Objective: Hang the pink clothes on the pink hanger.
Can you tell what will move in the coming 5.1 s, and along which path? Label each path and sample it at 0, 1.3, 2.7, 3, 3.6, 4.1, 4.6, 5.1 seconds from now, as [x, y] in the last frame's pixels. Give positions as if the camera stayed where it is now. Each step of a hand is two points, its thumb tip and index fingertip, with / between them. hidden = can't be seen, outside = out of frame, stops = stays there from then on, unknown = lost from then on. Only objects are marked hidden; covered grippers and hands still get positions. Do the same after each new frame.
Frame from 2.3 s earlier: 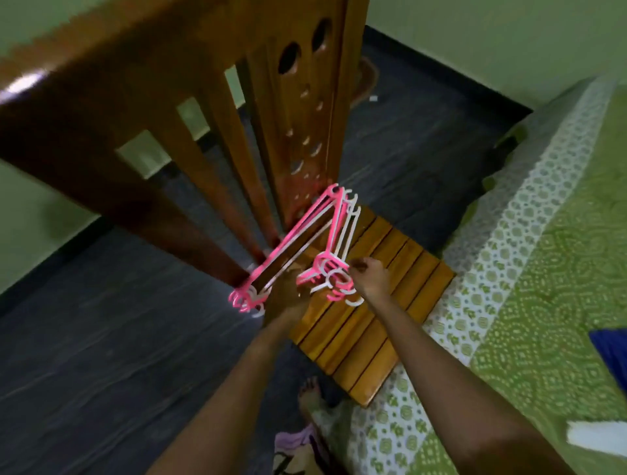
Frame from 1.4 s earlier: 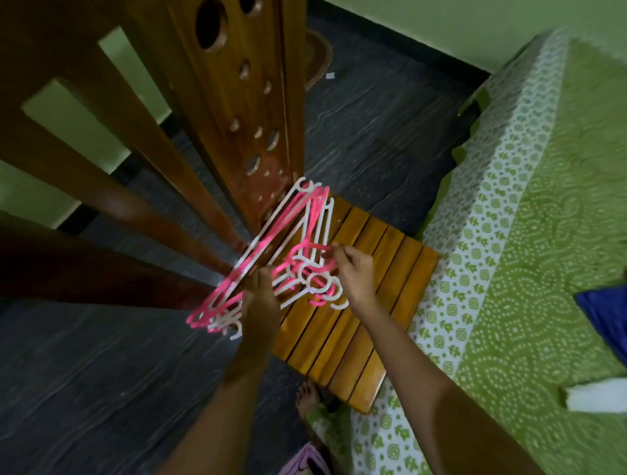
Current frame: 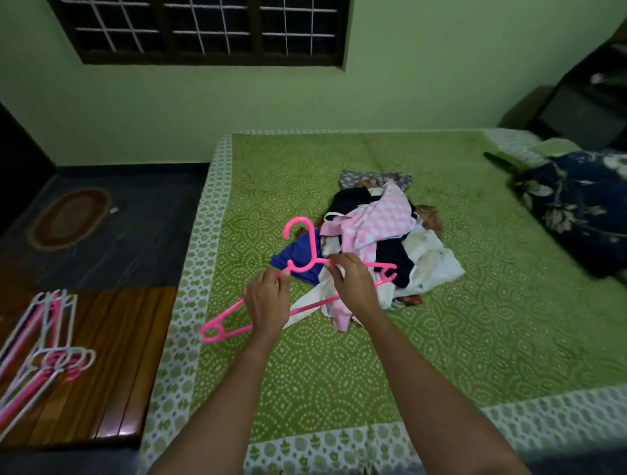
pink plastic hanger: [304, 281] [287, 250] [326, 198] [318, 192] [304, 138] [309, 105] [259, 149] [310, 181]
pink and white checkered sweater: [374, 223] [374, 223] [376, 235] [374, 249] [342, 256] [296, 268] [327, 262] [371, 242]
left hand: [286, 271]/[280, 284] [272, 249]/[270, 263] [317, 197]/[309, 212] [328, 199]/[328, 205] [275, 184]/[291, 165] [270, 161]/[289, 137] [248, 174]/[246, 176] [277, 168]/[282, 194]
right hand: [328, 263]/[330, 258] [344, 247]/[335, 244] [367, 196]/[367, 188] [340, 210]/[346, 198] [314, 200]/[309, 179] [304, 222]/[304, 197] [330, 167]/[333, 176] [386, 132]/[387, 136]

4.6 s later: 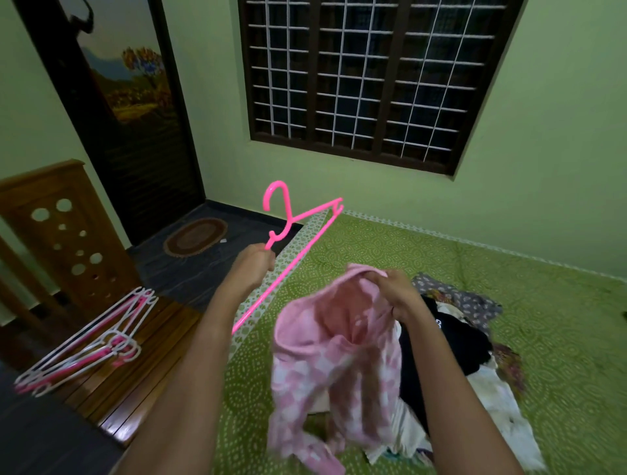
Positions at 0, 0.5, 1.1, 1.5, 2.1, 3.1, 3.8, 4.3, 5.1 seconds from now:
pink plastic hanger: [288, 245] [323, 286] [327, 303] [322, 292] [349, 276] [370, 305] [360, 290] [383, 318] hidden
pink and white checkered sweater: [335, 367] [397, 368] [368, 373] [363, 351] [381, 363] [380, 368] [355, 360] [370, 379] hidden
left hand: [272, 262]/[268, 263] [297, 265]/[293, 287] [311, 278]/[302, 301] [308, 270]/[317, 291] [324, 334]/[319, 325] [297, 291]/[301, 291] [336, 269]/[337, 266] [354, 291]/[349, 285] outside
right hand: [360, 276]/[360, 285] [434, 260]/[433, 264] [349, 269]/[343, 275] [319, 272]/[341, 267] [354, 243]/[364, 256] [375, 280]/[382, 286] [389, 290]/[401, 296] [375, 296]/[387, 308] outside

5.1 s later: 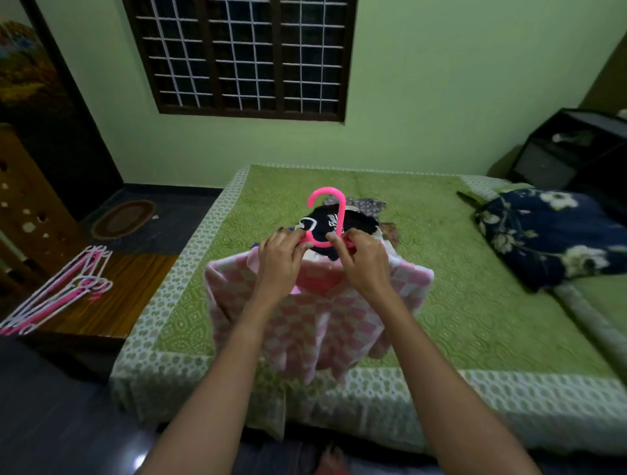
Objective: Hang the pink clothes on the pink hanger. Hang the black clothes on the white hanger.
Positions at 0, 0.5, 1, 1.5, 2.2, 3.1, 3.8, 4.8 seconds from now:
pink plastic hanger: [323, 251] [424, 326] [479, 375] [476, 359] [441, 327] [436, 315] stops
pink and white checkered sweater: [318, 315] [399, 396] [449, 428] [451, 412] [426, 401] [459, 379] stops
left hand: [314, 244]/[308, 241] [475, 357]/[448, 335] [545, 409]/[532, 400] [514, 354]/[507, 349] [457, 284]/[454, 285] [318, 262]/[323, 267] [69, 268]/[79, 275] [46, 262]/[56, 269]
right hand: [335, 237]/[348, 256] [491, 345]/[507, 371] [584, 407]/[609, 435] [538, 351]/[575, 372] [481, 286]/[482, 294] [342, 255]/[334, 268] [118, 250]/[118, 262] [71, 254]/[73, 262]

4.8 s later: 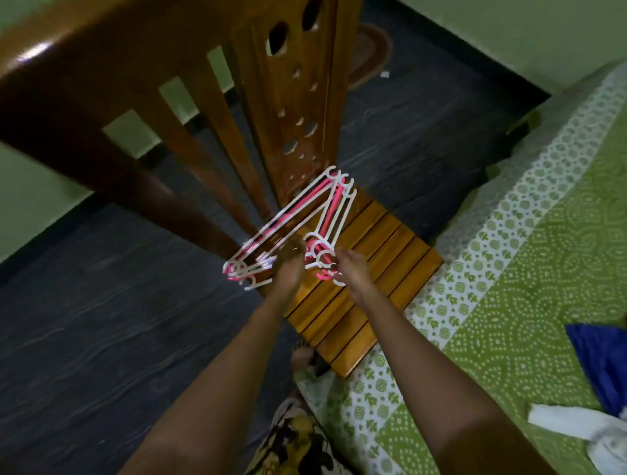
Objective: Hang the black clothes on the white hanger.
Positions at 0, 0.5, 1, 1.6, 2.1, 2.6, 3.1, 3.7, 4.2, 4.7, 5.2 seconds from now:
white plastic hanger: [298, 233] [297, 232] [281, 229] [367, 338] outside outside outside outside outside outside outside
left hand: [304, 254]/[308, 258] [300, 253]/[296, 250] [278, 225]/[280, 220] [359, 377]/[368, 367] outside outside outside outside outside outside outside
right hand: [336, 251]/[331, 255] [332, 251]/[338, 251] [336, 230]/[326, 231] [411, 360]/[411, 343] outside outside outside outside outside outside outside

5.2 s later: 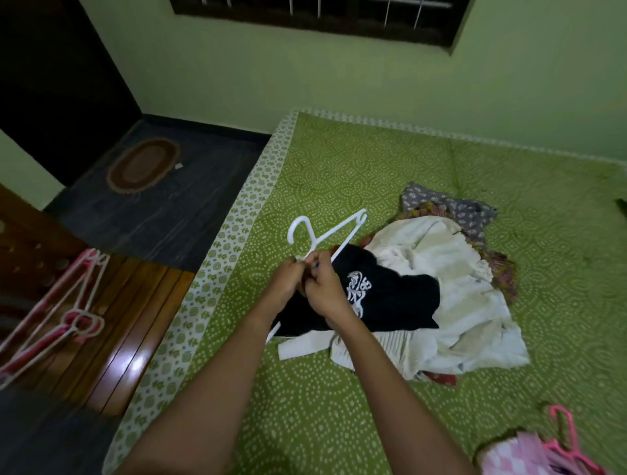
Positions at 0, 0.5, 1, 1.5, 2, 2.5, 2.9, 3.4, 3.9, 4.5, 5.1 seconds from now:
white plastic hanger: [315, 257] [258, 269] [236, 263] [239, 262] [244, 259] [259, 267] [256, 287] [260, 275] [267, 263] [294, 251] [343, 237]
black San Francisco T-shirt: [361, 296] [262, 338] [206, 357] [261, 342] [295, 321] [332, 301] [322, 314] [329, 301] [310, 309] [347, 306] [365, 307]
left hand: [304, 262]/[308, 270] [242, 270]/[228, 279] [207, 273]/[202, 271] [215, 268]/[199, 270] [229, 263]/[213, 268] [255, 264]/[238, 282] [253, 281]/[223, 303] [261, 262]/[223, 283] [259, 255]/[221, 275] [239, 265]/[265, 224] [259, 268]/[249, 277]
right hand: [304, 281]/[303, 267] [276, 300]/[277, 299] [207, 321]/[206, 343] [284, 344]/[290, 347] [373, 289]/[363, 290] [406, 250]/[413, 254] [419, 262]/[412, 261] [424, 259]/[404, 259] [324, 242]/[342, 251] [336, 235]/[364, 254] [394, 222]/[417, 262]

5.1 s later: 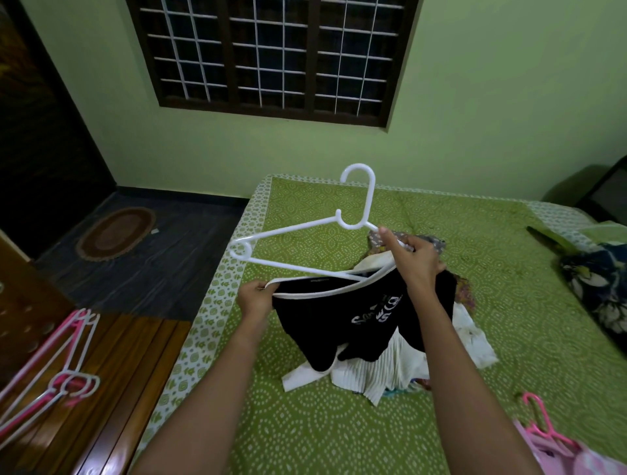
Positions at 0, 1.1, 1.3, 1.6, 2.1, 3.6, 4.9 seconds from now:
white plastic hanger: [349, 241] [337, 273] [324, 273] [330, 286] [349, 302] outside outside
black San Francisco T-shirt: [361, 318] [355, 318] [340, 317] [351, 335] [354, 367] outside outside
left hand: [278, 285]/[272, 291] [326, 268]/[319, 267] [313, 267]/[307, 271] [324, 280]/[309, 285] [322, 302]/[313, 290] outside outside
right hand: [381, 225]/[399, 251] [367, 256]/[388, 275] [380, 265]/[383, 274] [416, 250]/[419, 260] [360, 285]/[385, 304] outside outside

